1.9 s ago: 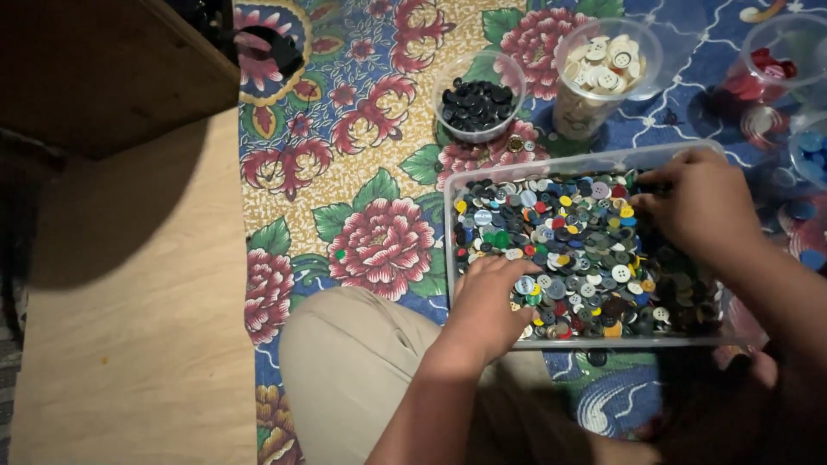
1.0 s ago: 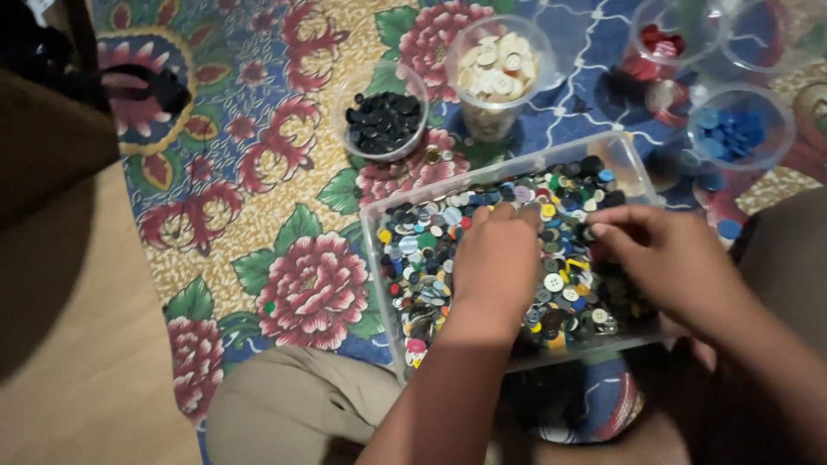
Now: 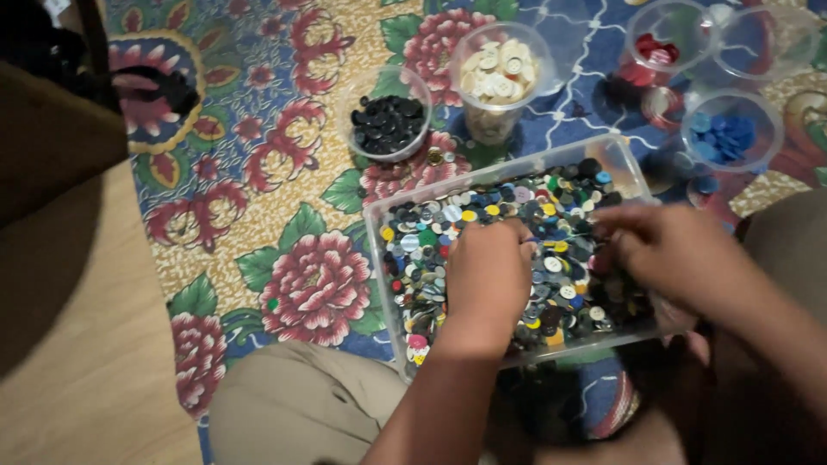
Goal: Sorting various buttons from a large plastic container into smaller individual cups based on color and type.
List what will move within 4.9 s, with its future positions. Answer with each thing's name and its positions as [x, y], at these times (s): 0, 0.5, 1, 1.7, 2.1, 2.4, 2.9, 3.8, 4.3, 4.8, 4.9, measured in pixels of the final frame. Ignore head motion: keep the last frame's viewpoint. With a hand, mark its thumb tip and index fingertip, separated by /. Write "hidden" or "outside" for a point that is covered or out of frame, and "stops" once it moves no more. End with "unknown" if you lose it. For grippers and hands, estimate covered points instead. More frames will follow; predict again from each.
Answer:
small blue button: [531, 240] [523, 239] [522, 237] [523, 258] [551, 298] [559, 304] [578, 268] hidden hidden hidden hidden
left hand: [527, 248]/[524, 241] [517, 244]/[521, 246] [512, 247]/[512, 244] [516, 267]/[514, 259] [540, 306]/[538, 299] [552, 312]/[548, 304] [559, 287]/[562, 274] [540, 284]/[533, 262] [448, 306]/[444, 281] [465, 306]/[450, 273] [464, 309]/[451, 277]
right hand: [630, 244]/[603, 224] [597, 252]/[579, 238] [562, 247]/[540, 220] [653, 242]/[607, 231] [616, 241]/[595, 232] [568, 251]/[579, 236] [602, 249]/[570, 254] [636, 262]/[628, 221] [570, 257]/[545, 211] [516, 312]/[477, 268] [550, 307]/[501, 249]

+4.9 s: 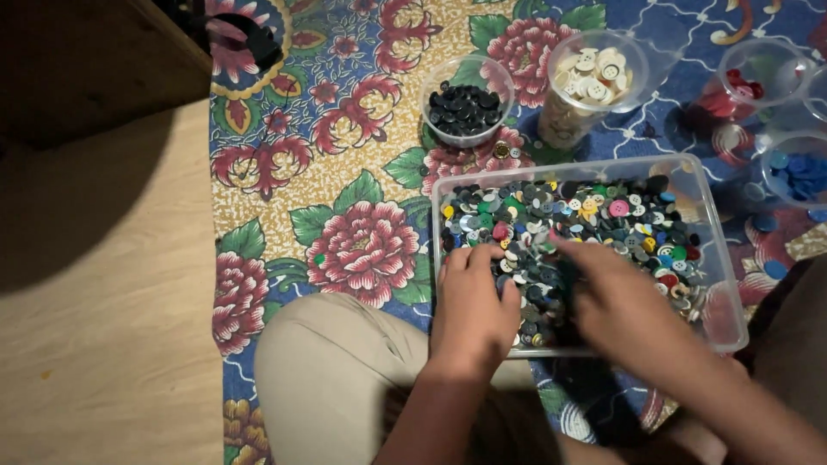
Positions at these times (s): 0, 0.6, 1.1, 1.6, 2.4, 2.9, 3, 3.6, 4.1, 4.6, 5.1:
left hand: [507, 287]/[498, 255] [568, 297]/[512, 249] [564, 241]/[521, 204] [510, 316]/[524, 309] [531, 316]/[537, 298] [512, 326]/[515, 295] [528, 327]/[529, 297] [547, 300]/[554, 300] [538, 303]/[538, 301] [540, 308]/[539, 308] [576, 303]/[575, 300]
right hand: [593, 300]/[551, 237] [583, 269]/[595, 271] [701, 216]/[664, 196] [610, 335]/[594, 327] [613, 306]/[587, 290] [594, 289]/[583, 277] [629, 274]/[614, 254] [577, 327]/[584, 323] [618, 302]/[610, 293] [600, 310]/[594, 291] [598, 290]/[586, 290]

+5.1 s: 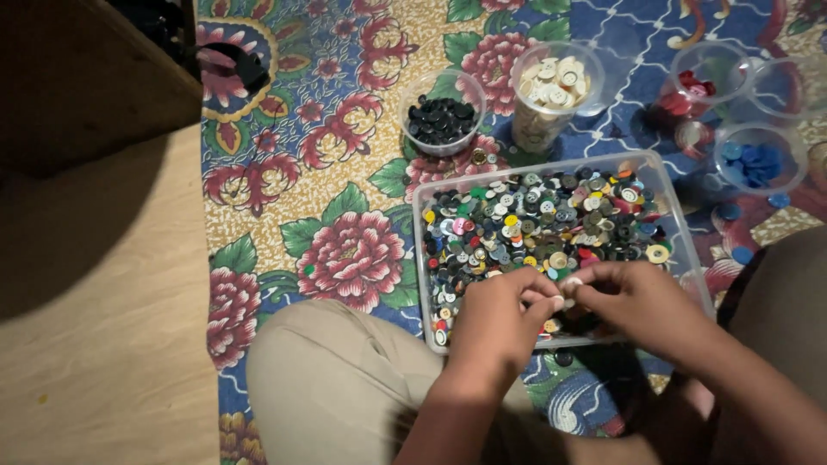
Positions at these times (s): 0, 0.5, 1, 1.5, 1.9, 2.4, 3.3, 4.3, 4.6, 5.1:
cream button: [570, 285] [577, 270] hidden hidden hidden hidden hidden hidden hidden hidden
left hand: [552, 306]/[552, 304] [550, 261]/[545, 254] [519, 246]/[513, 233] [496, 277]/[468, 230] [507, 313]/[518, 267] [464, 315]/[485, 298] [478, 314]/[483, 301] [481, 342]/[498, 321] [489, 344]/[502, 319] [519, 292]/[519, 264]
right hand: [576, 295]/[566, 296] [595, 294]/[551, 257] [595, 117]/[578, 92] [581, 272]/[571, 225] [608, 248]/[575, 214] [609, 304]/[566, 299] [617, 290]/[601, 238] [633, 239]/[619, 213] [618, 231]/[614, 214] [615, 254]/[607, 240]

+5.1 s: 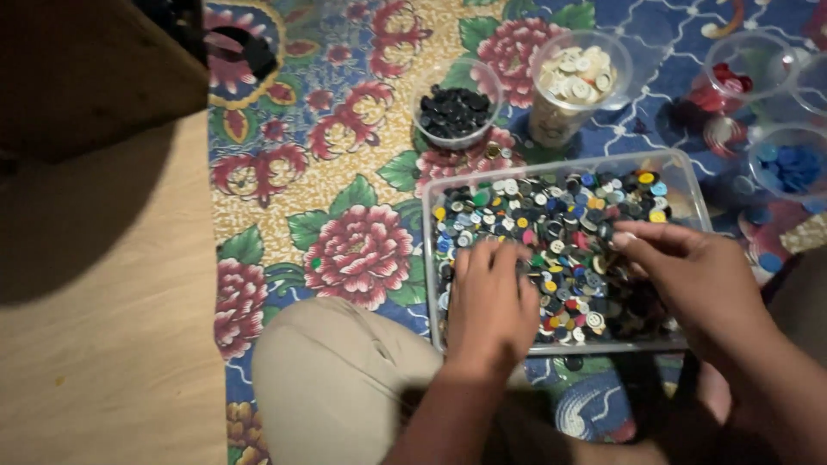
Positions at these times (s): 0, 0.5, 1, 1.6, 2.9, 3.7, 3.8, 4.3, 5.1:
small white button: hidden [621, 244] [619, 243] [614, 209] hidden hidden hidden hidden hidden
left hand: [524, 284]/[525, 256] [572, 209]/[578, 186] [568, 221]/[565, 220] [564, 274]/[568, 261] [566, 302]/[552, 260] [517, 322]/[515, 283] [507, 309]/[506, 269] [500, 273]/[498, 234] [506, 311]/[506, 271]
right hand: [625, 246]/[617, 232] [637, 242]/[619, 241] [632, 242]/[615, 238] [629, 221]/[616, 201] [822, 188]/[798, 187] [596, 295]/[556, 272] [632, 260]/[603, 230] [616, 264]/[587, 246] [617, 225]/[609, 222]

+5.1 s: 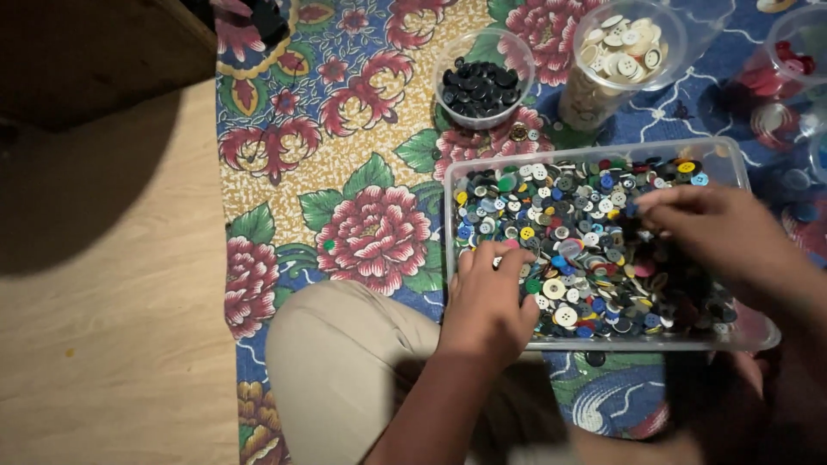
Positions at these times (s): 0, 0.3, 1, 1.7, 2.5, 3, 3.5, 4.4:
dark blue button: hidden hidden [659, 257] [680, 196] [705, 186] [707, 252] outside hidden
left hand: [526, 303]/[528, 259] [528, 303]/[529, 261] [531, 301]/[531, 261] [567, 270]/[567, 237] [601, 211]/[600, 203] [585, 200]/[583, 200] [598, 210]/[593, 196] [589, 175]/[576, 176]
right hand: [654, 215]/[644, 211] [698, 197]/[685, 178] [676, 271]/[678, 262] [702, 186]/[671, 183] [691, 185]/[660, 192] [734, 232]/[686, 215] outside [693, 267]/[680, 225]

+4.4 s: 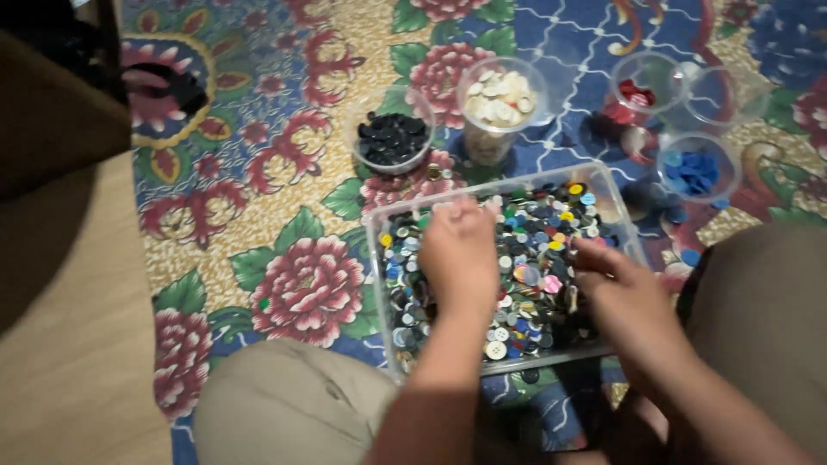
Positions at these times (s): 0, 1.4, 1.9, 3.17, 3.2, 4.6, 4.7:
left hand: [487, 214]/[478, 216] [467, 352]/[478, 336] [470, 366]/[478, 346] [506, 328]/[445, 284] [512, 327]/[452, 284] [506, 287]/[456, 252] [524, 292]/[483, 256]
right hand: [587, 283]/[575, 246] [542, 323]/[538, 281] [545, 336]/[537, 298] [558, 358]/[544, 321] [558, 359]/[542, 322] [576, 335]/[552, 300] [579, 333]/[555, 296]

